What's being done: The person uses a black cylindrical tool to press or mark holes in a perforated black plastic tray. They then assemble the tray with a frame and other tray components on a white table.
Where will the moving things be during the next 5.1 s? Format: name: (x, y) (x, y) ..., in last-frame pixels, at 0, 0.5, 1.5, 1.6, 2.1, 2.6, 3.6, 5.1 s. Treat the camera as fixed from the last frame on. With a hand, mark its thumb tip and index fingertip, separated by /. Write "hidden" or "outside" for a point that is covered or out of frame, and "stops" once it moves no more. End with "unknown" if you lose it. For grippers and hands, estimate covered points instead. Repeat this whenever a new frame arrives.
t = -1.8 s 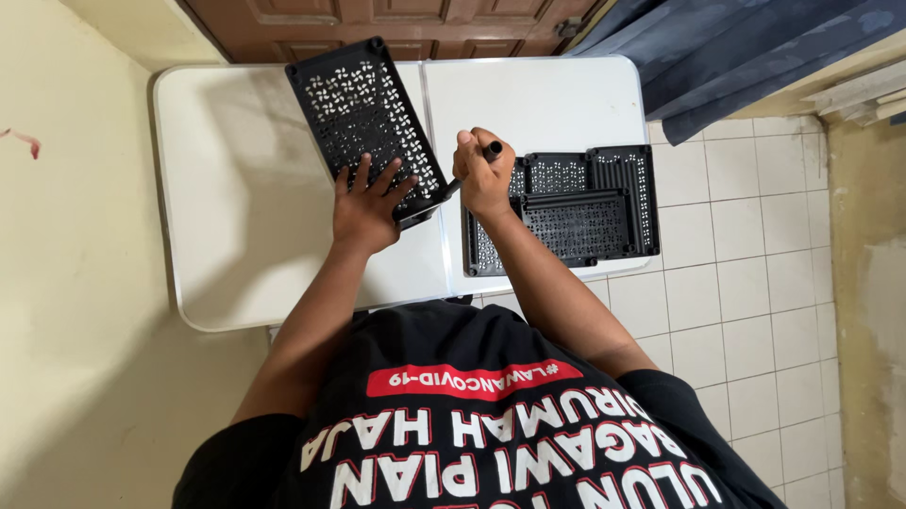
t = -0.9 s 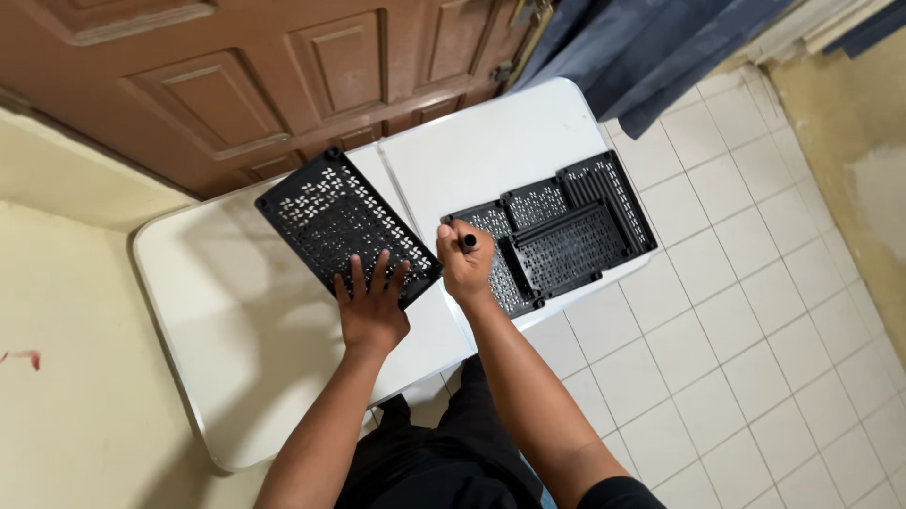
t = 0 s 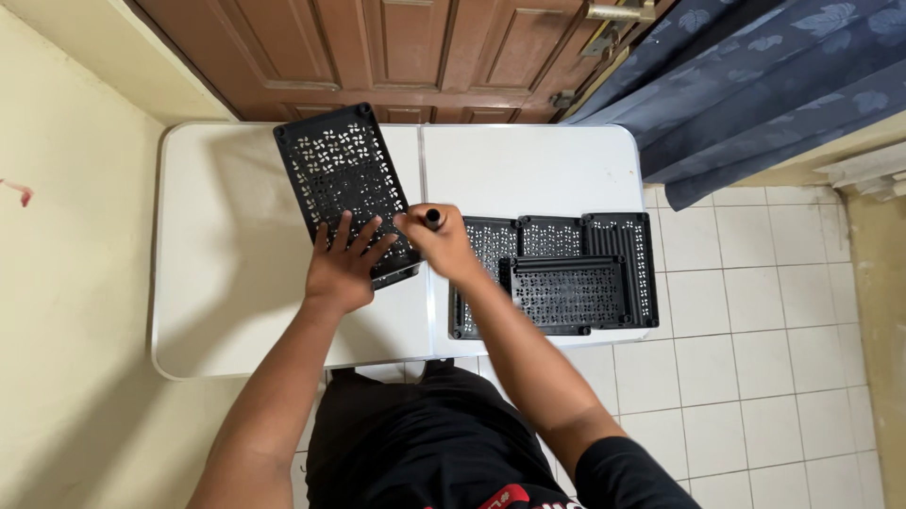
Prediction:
black plastic tube: (429, 225) (438, 208) (435, 225) (430, 232) (434, 249) (441, 250) (442, 253) (453, 245)
left hand: (361, 272)/(390, 235) (366, 267)/(395, 226) (358, 276)/(390, 234) (355, 282)/(389, 239) (363, 289)/(391, 246) (368, 290)/(390, 247) (370, 289)/(394, 246) (373, 279)/(395, 243)
right hand: (400, 216)/(421, 235) (413, 202)/(436, 223) (411, 204)/(418, 241) (403, 214)/(409, 248) (410, 240)/(425, 264) (417, 233)/(425, 261) (419, 237)/(432, 268) (430, 227)/(443, 258)

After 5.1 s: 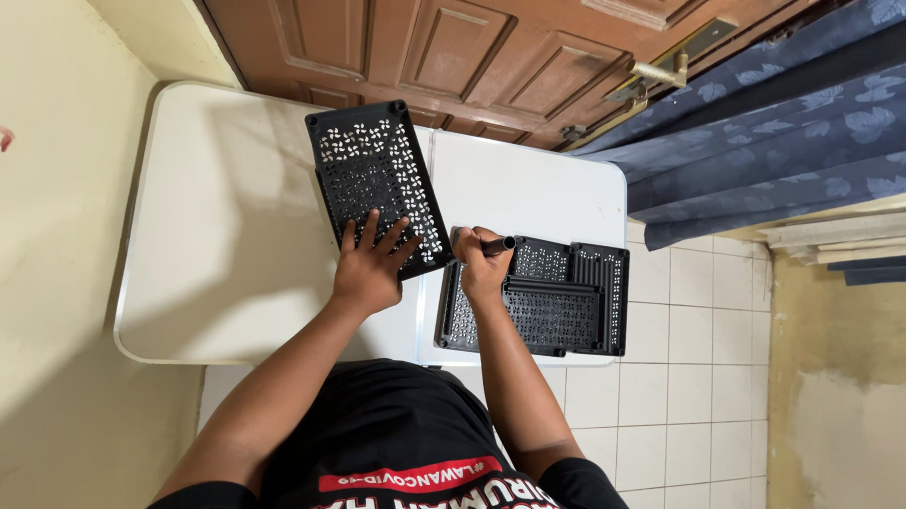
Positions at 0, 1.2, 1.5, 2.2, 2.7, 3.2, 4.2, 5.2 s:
black plastic tube: (486, 250) (491, 243) (491, 241) (491, 240) (491, 236) (490, 235) (492, 229) (494, 222)
right hand: (467, 230)/(473, 261) (472, 223)/(479, 255) (473, 222)/(479, 253) (473, 220)/(481, 250) (470, 216)/(479, 247) (472, 215)/(480, 246) (473, 210)/(480, 240) (474, 203)/(483, 231)

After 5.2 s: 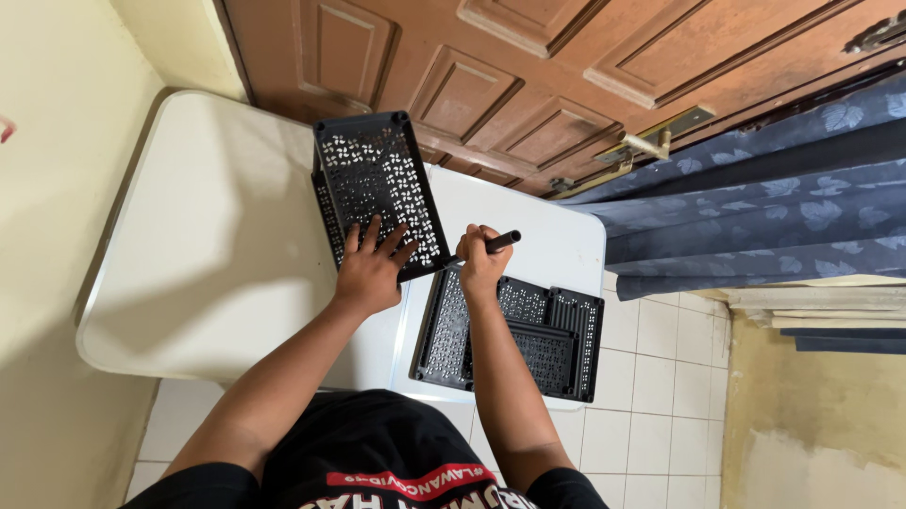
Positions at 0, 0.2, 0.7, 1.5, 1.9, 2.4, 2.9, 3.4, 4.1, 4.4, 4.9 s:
black plastic tube: (488, 247) (481, 239) (474, 235) (467, 235) (468, 235) (477, 234) stops
right hand: (472, 228)/(477, 255) (464, 222)/(467, 247) (458, 228)/(471, 249) (449, 222)/(460, 248) (448, 224)/(460, 248) (462, 214)/(468, 244) (464, 222)/(462, 234) (458, 217)/(463, 250) stops

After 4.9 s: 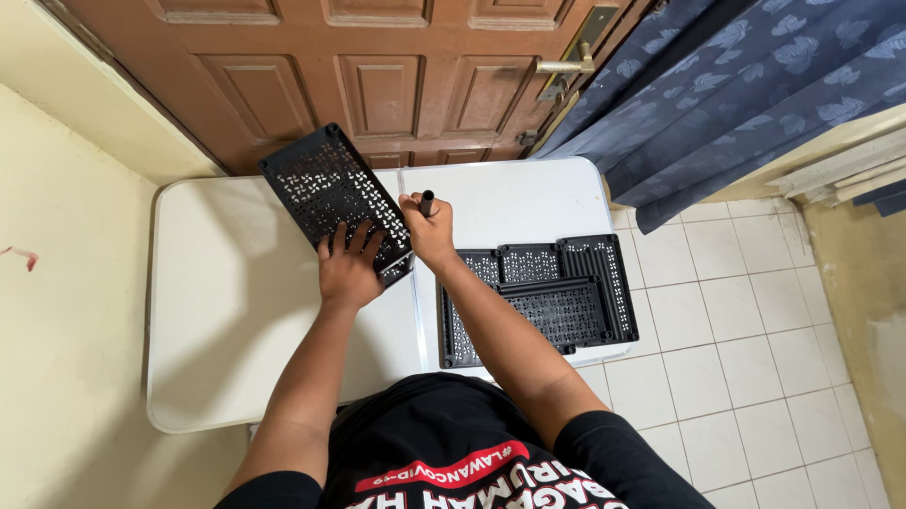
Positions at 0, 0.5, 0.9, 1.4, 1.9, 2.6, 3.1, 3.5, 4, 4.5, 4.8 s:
black plastic tube: (425, 211) (422, 211) (420, 212) (419, 210) (419, 207) (418, 202) (415, 198) stops

